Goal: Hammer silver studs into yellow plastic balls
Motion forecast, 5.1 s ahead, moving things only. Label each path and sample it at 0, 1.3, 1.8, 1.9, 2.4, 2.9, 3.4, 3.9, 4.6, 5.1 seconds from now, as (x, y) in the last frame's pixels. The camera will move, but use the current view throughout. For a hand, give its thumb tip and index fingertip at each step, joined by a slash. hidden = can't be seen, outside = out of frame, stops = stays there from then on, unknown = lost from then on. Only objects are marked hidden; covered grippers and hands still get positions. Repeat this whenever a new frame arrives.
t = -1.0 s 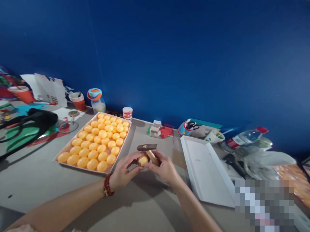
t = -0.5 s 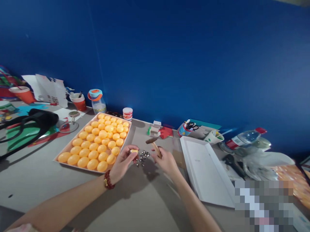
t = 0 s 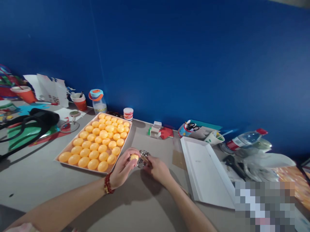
wooden-handled hammer: (149, 164) (157, 165) (156, 166) (157, 166) (155, 166) (155, 166) (154, 165) (154, 163) (151, 160) (151, 160)
yellow ball with silver studs: (134, 158) (141, 159) stops
left hand: (135, 159)/(139, 157) (141, 166)/(145, 154) (141, 166)/(145, 153) (141, 166)/(145, 153) (141, 163)/(145, 152) (141, 162)/(145, 153) (141, 162)/(145, 153) (141, 163)/(145, 152) (141, 164)/(144, 155) (143, 165)/(146, 160)
right hand: (147, 167)/(146, 165) (146, 159)/(148, 160) (147, 159)/(149, 161) (147, 158)/(148, 161) (145, 158)/(147, 161) (144, 159)/(146, 161) (144, 160)/(145, 162) (144, 160)/(145, 163) (145, 161)/(143, 162) (146, 163)/(147, 166)

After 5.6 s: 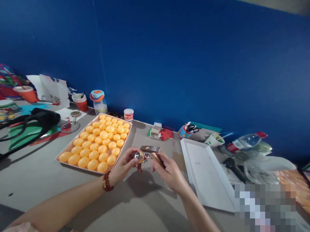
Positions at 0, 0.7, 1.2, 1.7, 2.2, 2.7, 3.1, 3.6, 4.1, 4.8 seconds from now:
yellow ball with silver studs: (139, 157) (136, 155) (137, 155) (138, 156) (136, 156) (136, 157) (138, 156) (140, 162) (139, 163) (129, 162)
left hand: (138, 158)/(140, 153) (138, 157)/(140, 152) (137, 158)/(140, 152) (140, 160)/(141, 151) (140, 160)/(139, 152) (140, 161)/(142, 152) (139, 160)/(141, 150) (140, 166)/(143, 157) (137, 166)/(144, 156) (136, 153)/(133, 162)
right hand: (153, 161)/(150, 158) (154, 163)/(150, 162) (154, 162)/(150, 161) (154, 163)/(151, 161) (152, 164)/(150, 165) (152, 163)/(149, 162) (153, 159)/(152, 158) (144, 166)/(145, 156) (142, 167)/(143, 158) (146, 161)/(145, 159)

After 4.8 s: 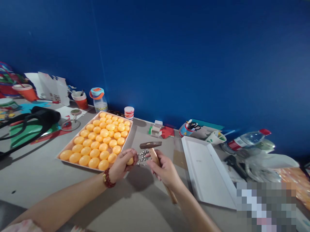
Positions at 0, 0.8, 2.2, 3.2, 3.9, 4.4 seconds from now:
yellow ball with silver studs: (130, 160) (131, 159) (138, 155) (137, 158) (136, 162) (136, 163)
left hand: (137, 151)/(134, 160) (134, 147)/(137, 156) (137, 149)/(142, 150) (142, 158)/(143, 157) (144, 162)/(144, 165) (142, 163)/(143, 168)
right hand: (147, 159)/(146, 157) (148, 159)/(147, 156) (148, 159)/(147, 155) (154, 155)/(153, 155) (148, 162)/(147, 162) (146, 161)/(146, 165)

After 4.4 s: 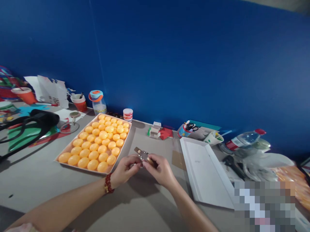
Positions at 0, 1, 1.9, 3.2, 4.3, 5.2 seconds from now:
wooden-handled hammer: (150, 161) (154, 163) (155, 165) (151, 162) stops
yellow ball with silver studs: (135, 164) (138, 161) (141, 157) (140, 162) stops
left hand: (141, 164)/(141, 169) (138, 162)/(144, 158) (140, 161)/(143, 151) (142, 171)/(143, 154) (142, 170)/(143, 158) (142, 170)/(143, 158)

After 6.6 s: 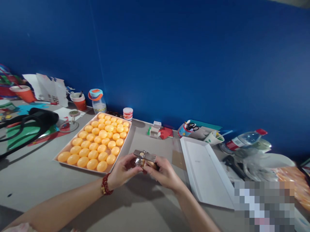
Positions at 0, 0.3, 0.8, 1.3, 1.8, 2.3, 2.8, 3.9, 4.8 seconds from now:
wooden-handled hammer: (150, 162) (149, 162) (153, 161) (155, 159) (154, 159) (153, 159) (158, 155) (159, 169) (162, 161)
yellow ball with silver studs: (139, 162) (139, 163) (139, 160) (134, 152) (135, 152) (135, 152) (138, 151) (134, 158) (139, 158)
left hand: (142, 169)/(143, 160) (142, 169)/(143, 160) (141, 169)/(142, 155) (135, 155)/(137, 147) (137, 155)/(138, 148) (137, 155)/(138, 148) (140, 157)/(140, 146) (141, 162)/(140, 155) (141, 164)/(143, 153)
right hand: (145, 167)/(145, 170) (145, 167)/(146, 170) (148, 165)/(145, 161) (153, 160)/(151, 161) (151, 160)/(148, 160) (151, 160)/(148, 161) (157, 155)/(154, 161) (154, 160)/(150, 161) (159, 162)/(158, 157)

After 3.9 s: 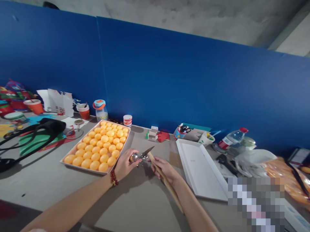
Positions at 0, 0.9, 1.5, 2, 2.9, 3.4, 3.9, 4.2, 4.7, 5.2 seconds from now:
wooden-handled hammer: (157, 167) (159, 159) (157, 161) (159, 159) (152, 158) (152, 158) (151, 158) (151, 158) (153, 153) (154, 153)
left hand: (140, 160)/(139, 154) (140, 161)/(142, 152) (133, 149)/(132, 158) (139, 159)/(141, 153) (140, 162)/(142, 157) (141, 162)/(139, 158) (139, 159)/(140, 151) (138, 157)/(139, 150) (139, 160)/(142, 152) (139, 160)/(141, 151)
right hand: (151, 158)/(148, 161) (156, 159)/(155, 156) (154, 162)/(152, 159) (157, 159)/(157, 158) (149, 157)/(148, 157) (148, 157)/(148, 157) (148, 156)/(147, 156) (149, 160)/(147, 158) (150, 155)/(151, 157) (146, 154)/(149, 155)

